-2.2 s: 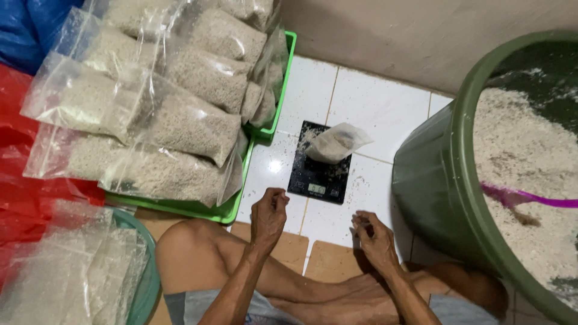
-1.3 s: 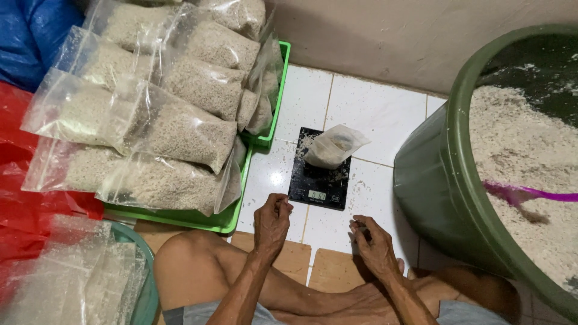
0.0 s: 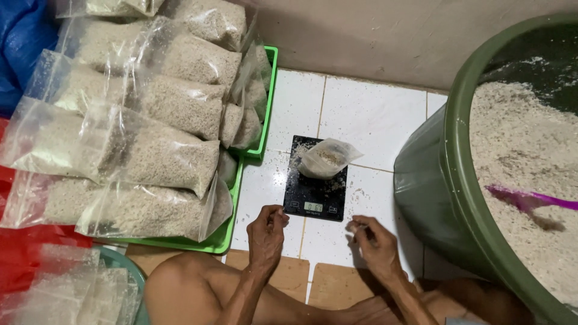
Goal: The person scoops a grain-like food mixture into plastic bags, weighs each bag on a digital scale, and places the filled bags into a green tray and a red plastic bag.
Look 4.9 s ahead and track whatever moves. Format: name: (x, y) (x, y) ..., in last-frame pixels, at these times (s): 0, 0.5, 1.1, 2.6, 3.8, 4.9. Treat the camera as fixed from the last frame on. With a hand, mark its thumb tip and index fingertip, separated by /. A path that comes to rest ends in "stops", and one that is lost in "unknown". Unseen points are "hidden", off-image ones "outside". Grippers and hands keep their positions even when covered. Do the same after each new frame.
clear zip bag filled with grain: (325, 159) (325, 159) (325, 162) (358, 277) (363, 290) (356, 283)
left hand: (278, 212)/(284, 213) (290, 170)/(295, 156) (301, 155)/(306, 155) outside/(370, 258) (369, 310)/(354, 292) (337, 287)/(340, 287)
right hand: (354, 232)/(352, 220) (364, 174)/(362, 159) (356, 162)/(350, 159) (384, 295)/(384, 284) (380, 292)/(382, 289) (375, 287)/(374, 281)

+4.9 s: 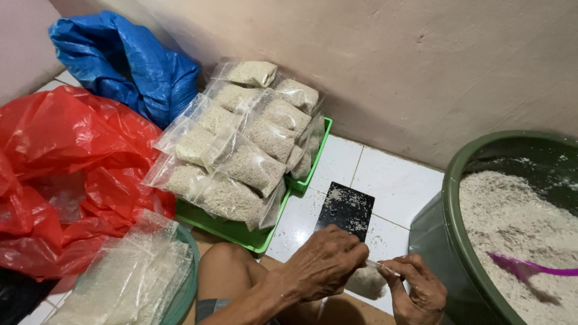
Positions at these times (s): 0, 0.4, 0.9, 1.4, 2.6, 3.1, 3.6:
clear zip bag filled with grain: (368, 279) (365, 275) (371, 277) (372, 270) (282, 174) (223, 75) (238, 83)
left hand: (355, 259)/(357, 261) (348, 258)/(350, 260) (352, 259)/(345, 254) (349, 283)/(347, 230) (287, 194)/(282, 187) (233, 85)/(218, 95) (237, 79)/(222, 96)
right hand: (381, 266)/(381, 264) (380, 269)/(382, 266) (394, 268)/(394, 268) (412, 256)/(408, 251) (378, 189)/(376, 170) (425, 214)/(422, 203) (431, 217)/(425, 210)

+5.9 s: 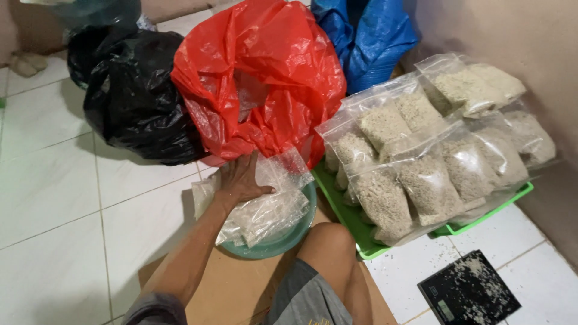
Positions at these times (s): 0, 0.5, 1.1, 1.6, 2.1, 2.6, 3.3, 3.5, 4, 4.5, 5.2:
clear plastic zip bag: (262, 181) (265, 180) (375, 191) outside outside outside outside outside outside outside outside
left hand: (276, 189)/(255, 150) (277, 183)/(258, 143) (379, 227)/(383, 151) outside outside outside outside outside outside outside outside

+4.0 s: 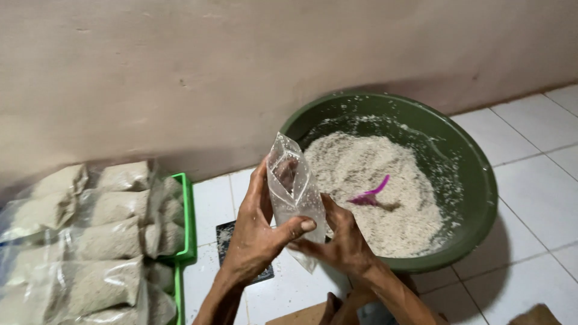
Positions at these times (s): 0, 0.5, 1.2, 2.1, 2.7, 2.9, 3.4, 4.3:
clear plastic zip bag: (294, 197) (313, 155) (302, 156) (316, 156) (341, 170) (341, 171) (333, 174) (323, 159)
purple plastic scoop: (369, 194) (369, 194) (361, 185) (365, 198) (386, 150) (366, 155) (336, 158) (352, 202)
left hand: (311, 220)/(276, 150) (334, 160)/(305, 137) (325, 157)/(291, 139) (336, 170)/(300, 137) (349, 194)/(326, 150) (346, 193)/(326, 152) (345, 188)/(320, 149) (337, 171)/(308, 144)
right hand: (290, 241)/(300, 196) (347, 194)/(344, 171) (383, 186)/(384, 187) (376, 195)/(379, 202) (404, 142)/(409, 149) (385, 148)/(391, 146) (360, 153)/(364, 155) (372, 201)/(374, 203)

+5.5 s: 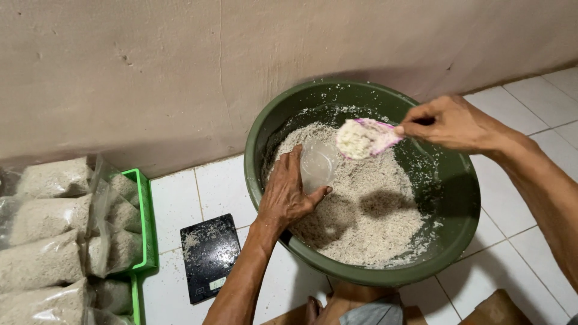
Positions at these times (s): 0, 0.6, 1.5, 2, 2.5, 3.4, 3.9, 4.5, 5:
clear plastic zip bag: (317, 167) (309, 169) (304, 162) (306, 161) (314, 166) stops
purple plastic scoop: (374, 136) (314, 150) (328, 189) (337, 201) (373, 148) (347, 122) (387, 138) (363, 179) (378, 174)
left hand: (326, 190)/(301, 146) (321, 184)/(294, 146) (318, 176)/(289, 145) (319, 179)/(289, 146) (325, 187)/(298, 147) stops
right hand: (401, 133)/(403, 142) (345, 142)/(350, 149) (345, 189)/(347, 189) (347, 201)/(349, 203) (397, 147)/(394, 151) (379, 127)/(387, 131) (406, 145)/(413, 148) (374, 181)/(375, 186) (395, 171)/(395, 175)

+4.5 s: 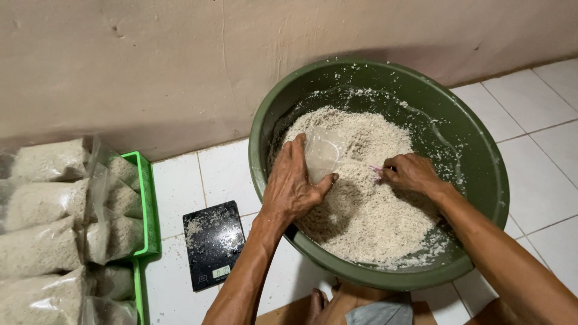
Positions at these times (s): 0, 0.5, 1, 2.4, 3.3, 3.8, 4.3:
clear plastic zip bag: (322, 155) (322, 156) (322, 161) (320, 159) (322, 160) (317, 168) (317, 156)
purple plastic scoop: (375, 172) (392, 167) (373, 131) (359, 191) (368, 125) (320, 152) (367, 149)
right hand: (386, 174)/(387, 178) (412, 165)/(411, 170) (402, 126)/(405, 131) (375, 191)/(377, 192) (398, 122)/(399, 128) (361, 153)/(362, 163) (401, 144)/(407, 151)

